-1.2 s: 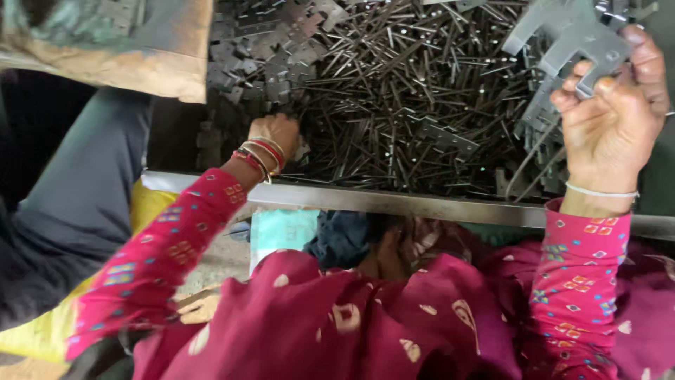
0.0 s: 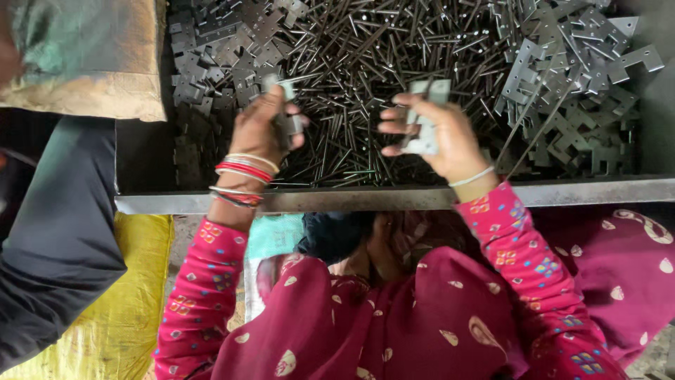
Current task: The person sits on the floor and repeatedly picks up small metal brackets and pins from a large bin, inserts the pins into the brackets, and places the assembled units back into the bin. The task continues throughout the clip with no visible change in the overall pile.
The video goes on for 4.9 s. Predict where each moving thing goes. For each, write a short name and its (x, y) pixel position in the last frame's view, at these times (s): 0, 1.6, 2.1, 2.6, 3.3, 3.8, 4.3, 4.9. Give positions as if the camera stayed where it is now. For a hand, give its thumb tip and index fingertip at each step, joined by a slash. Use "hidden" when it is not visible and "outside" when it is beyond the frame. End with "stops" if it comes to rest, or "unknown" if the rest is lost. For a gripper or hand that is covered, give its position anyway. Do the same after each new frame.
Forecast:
notched metal hinge leaf: hidden (421, 93) (445, 100) (384, 172) (399, 142) (415, 131) (399, 139) (333, 142)
notched metal hinge leaf: hidden hidden hidden (278, 158) (278, 133) (275, 116) (280, 113) (342, 136)
steel hinge pin: hidden hidden hidden (369, 177) (366, 166) (402, 147) (388, 151) hidden
left hand: (275, 91)/(289, 95) (152, 54)/(139, 40) (288, 172)/(274, 162) (265, 173)/(260, 167) (270, 128)/(272, 123) (264, 109)/(261, 105) (281, 123)/(274, 103) (326, 152)/(332, 128)
right hand: (421, 104)/(403, 104) (441, 99)/(433, 93) (436, 106)/(425, 99) (390, 178)/(380, 165) (382, 160)/(384, 153) (395, 140)/(387, 131) (387, 137)/(372, 127) (401, 129)/(401, 99)

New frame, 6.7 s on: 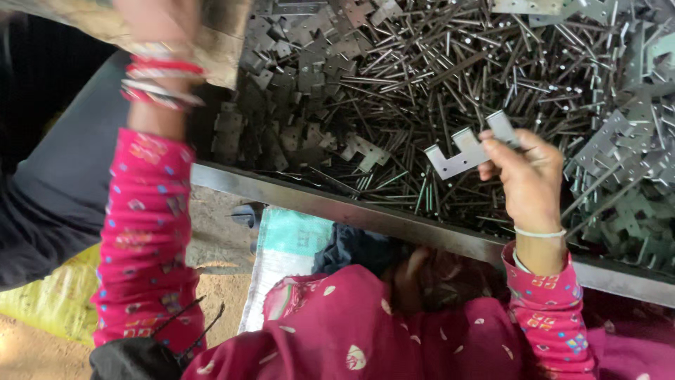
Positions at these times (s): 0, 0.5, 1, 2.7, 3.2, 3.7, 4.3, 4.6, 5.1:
notched metal hinge leaf: (472, 151) (537, 151) (450, 154) hidden hidden hidden hidden hidden hidden
notched metal hinge leaf: (365, 152) (381, 159) (377, 118) hidden hidden hidden hidden hidden hidden
notched metal hinge leaf: hidden hidden (614, 140) (614, 140) (571, 165) (590, 160) (569, 189) (447, 202) (606, 172)
notched metal hinge leaf: hidden hidden hidden hidden hidden (323, 135) (381, 141) (393, 118) (374, 128)
left hand: (215, 3)/outside (369, 175)/(382, 143) (391, 123)/(384, 106) outside (341, 147)/(343, 125) (321, 178)/(323, 165) (359, 144)/(360, 137) (383, 120)/(384, 111) (377, 127)/(378, 122)
right hand: (498, 144)/(495, 132) (498, 151)/(489, 143) (432, 168)/(446, 163) (546, 191)/(558, 182) (604, 170)/(611, 173) (629, 173)/(630, 180) (537, 192)/(533, 183) (436, 214)/(435, 203) (610, 157)/(589, 159)

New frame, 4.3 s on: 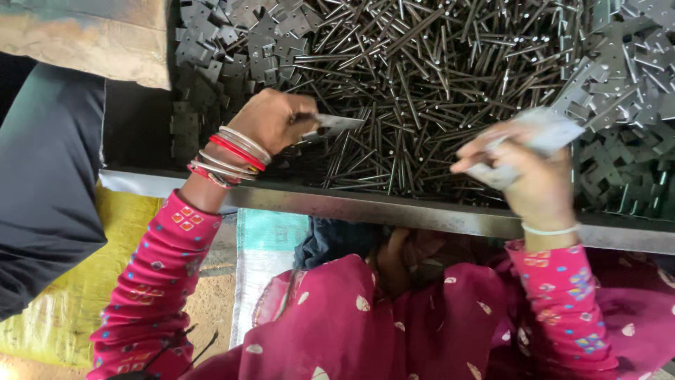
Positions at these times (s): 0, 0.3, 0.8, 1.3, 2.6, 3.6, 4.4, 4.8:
U-shaped wire rake: (537, 137) (537, 137) (537, 137) (537, 137) (542, 111) (430, 87) (606, 23) (595, 54)
notched metal hinge leaf: (525, 146) (410, 177) (561, 122) (470, 156) hidden hidden hidden hidden
notched metal hinge leaf: (333, 123) (339, 97) (322, 111) (348, 103) hidden hidden hidden hidden
steel hinge pin: hidden hidden (511, 134) (453, 156) hidden hidden hidden hidden
left hand: (311, 130)/(311, 122) (328, 101)/(330, 91) (324, 109)/(327, 104) (345, 113)/(354, 92) outside (418, 125)/(426, 110) (557, 66)/(575, 24) (529, 103)/(559, 58)
right hand: (496, 153)/(491, 145) (402, 190)/(400, 179) (563, 106)/(544, 111) (447, 151)/(433, 141) (496, 156)/(519, 154) (446, 191)/(470, 165) (514, 187)/(526, 196) (517, 189)/(528, 194)

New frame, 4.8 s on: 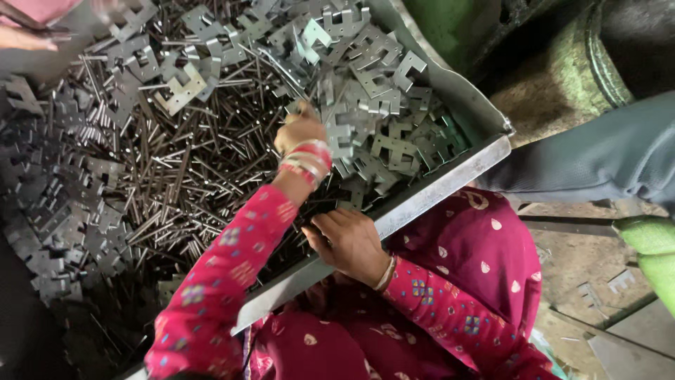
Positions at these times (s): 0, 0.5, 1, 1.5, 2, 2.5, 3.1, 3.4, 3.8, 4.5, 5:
U-shaped wire rake: (297, 90) (250, 216) (229, 238) (338, 183) (249, 243) (214, 240) (191, 234) (101, 260) (86, 330) outside (60, 356)
left hand: (307, 136)/(295, 97) (218, 250)/(221, 200) (244, 240)/(236, 201) (324, 186)/(336, 153) (244, 251)/(265, 204) (188, 283)/(211, 227) (198, 253)/(205, 201) (199, 250)/(196, 228) (187, 294)/(188, 261) outside outside
right hand: (305, 230)/(318, 226) (301, 237)/(314, 235) (300, 241)/(313, 238) (315, 240)/(322, 244) (316, 238)/(324, 243) (312, 244)/(321, 245) (300, 233)/(310, 236) (302, 237)/(311, 236) (254, 260)/(246, 243) (98, 296)/(64, 280) (185, 254)/(139, 253)

